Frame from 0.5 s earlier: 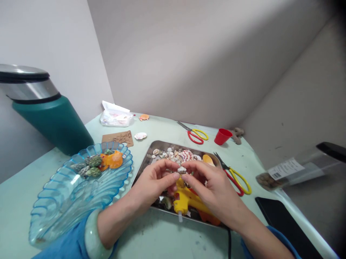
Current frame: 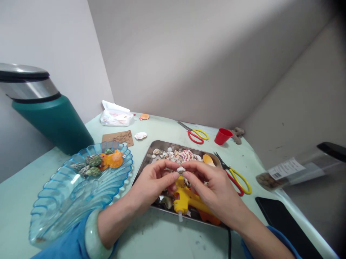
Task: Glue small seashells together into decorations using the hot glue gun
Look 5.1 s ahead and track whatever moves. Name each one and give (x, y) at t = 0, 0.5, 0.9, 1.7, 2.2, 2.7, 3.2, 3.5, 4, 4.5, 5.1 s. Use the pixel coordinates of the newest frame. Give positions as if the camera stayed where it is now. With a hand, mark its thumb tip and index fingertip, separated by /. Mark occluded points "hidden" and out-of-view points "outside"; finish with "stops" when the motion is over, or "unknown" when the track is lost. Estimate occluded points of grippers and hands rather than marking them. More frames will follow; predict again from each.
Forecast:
left hand: (182, 174)/(180, 170) (185, 176)/(179, 170) (184, 174)/(178, 169) (184, 176)/(179, 166) (179, 167)/(176, 170) (177, 166)/(177, 169) (178, 168)/(177, 171) (180, 170)/(178, 170) (181, 172)/(174, 169) stops
right hand: (186, 173)/(180, 170) (185, 172)/(182, 173) (184, 175)/(178, 170) (187, 172)/(188, 179) (187, 171)/(187, 177) (185, 174)/(184, 172) (183, 176)/(181, 168) (184, 173)/(181, 170) (183, 172)/(179, 172) (184, 172)/(179, 165) (185, 175)/(180, 176)

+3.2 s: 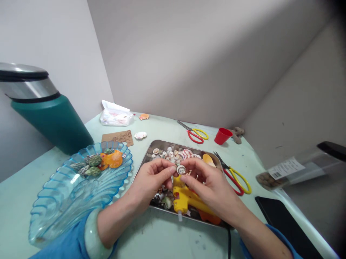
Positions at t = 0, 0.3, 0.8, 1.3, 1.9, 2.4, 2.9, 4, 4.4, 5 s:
left hand: (178, 167)/(176, 171) (179, 170)/(177, 170) (181, 172)/(174, 168) (180, 169)/(175, 170) (182, 171)/(176, 174) (180, 170)/(177, 169) (181, 170)/(177, 170) (182, 174)/(179, 169) stops
right hand: (183, 176)/(181, 168) (184, 172)/(181, 170) (183, 172)/(179, 172) (184, 172)/(179, 165) (185, 175)/(180, 176) (185, 172)/(178, 169) (184, 176)/(177, 169) (186, 174)/(181, 171) (184, 176)/(178, 170) (187, 177)/(182, 171)

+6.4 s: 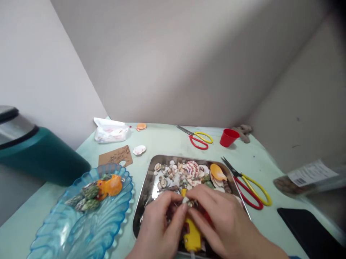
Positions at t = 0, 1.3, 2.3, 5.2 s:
small striped seashell decoration: (187, 201) (197, 209) (197, 200) hidden
left hand: (189, 207)/(189, 209) (198, 216)/(196, 210) (200, 207)/(196, 197) unknown
right hand: (196, 207)/(189, 207) (205, 213)/(198, 205) (202, 202)/(197, 195) unknown

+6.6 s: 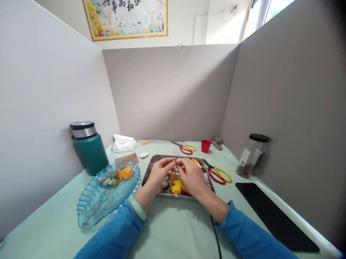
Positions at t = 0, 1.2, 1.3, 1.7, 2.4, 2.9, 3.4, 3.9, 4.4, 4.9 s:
small striped seashell decoration: (176, 163) (161, 154) (161, 155) (164, 157) (175, 165) stops
yellow hot glue gun: (180, 187) (190, 160) (198, 149) (189, 167) (184, 177) stops
left hand: (177, 163)/(177, 159) (164, 153)/(161, 152) (163, 154)/(161, 152) (167, 156)/(164, 156) (178, 167)/(175, 162) (178, 169)/(177, 165) stops
right hand: (179, 165)/(176, 166) (192, 161)/(190, 166) (201, 152)/(198, 154) (195, 170)/(193, 168) (177, 166)/(178, 166) (177, 169)/(179, 171) stops

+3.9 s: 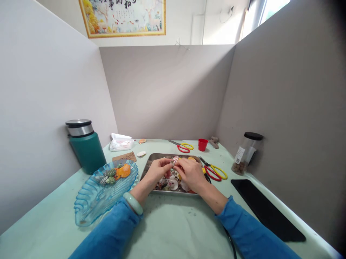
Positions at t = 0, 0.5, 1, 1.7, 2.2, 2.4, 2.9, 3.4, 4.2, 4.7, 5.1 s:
right hand: (175, 166)/(176, 168) (174, 166)/(176, 168) (174, 167)/(177, 168) (175, 165)/(177, 165) (178, 162)/(176, 161) (179, 162)/(175, 159) (179, 161)/(177, 161) (178, 161)/(177, 161) (177, 162)/(178, 162) (178, 163)/(175, 164) (178, 163)/(175, 164)

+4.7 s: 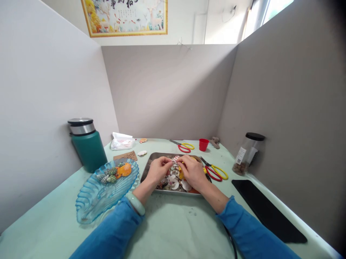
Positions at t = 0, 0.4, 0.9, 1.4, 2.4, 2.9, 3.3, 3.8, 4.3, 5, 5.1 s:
left hand: (174, 162)/(172, 164) (172, 160)/(172, 165) (176, 166)/(174, 163) (177, 163)/(176, 160) (106, 162)/(102, 165) (156, 155)/(155, 157) (161, 167)/(160, 163) (162, 168)/(160, 165) (160, 169)/(159, 171) (164, 170)/(162, 166) (163, 169)/(161, 166)
right hand: (179, 162)/(176, 164) (179, 163)/(176, 164) (178, 161)/(178, 162) (179, 161)/(177, 163) (178, 161)/(178, 166) (181, 159)/(180, 165) (187, 161)/(187, 167) (189, 177)/(189, 170) (189, 174)/(191, 168) stops

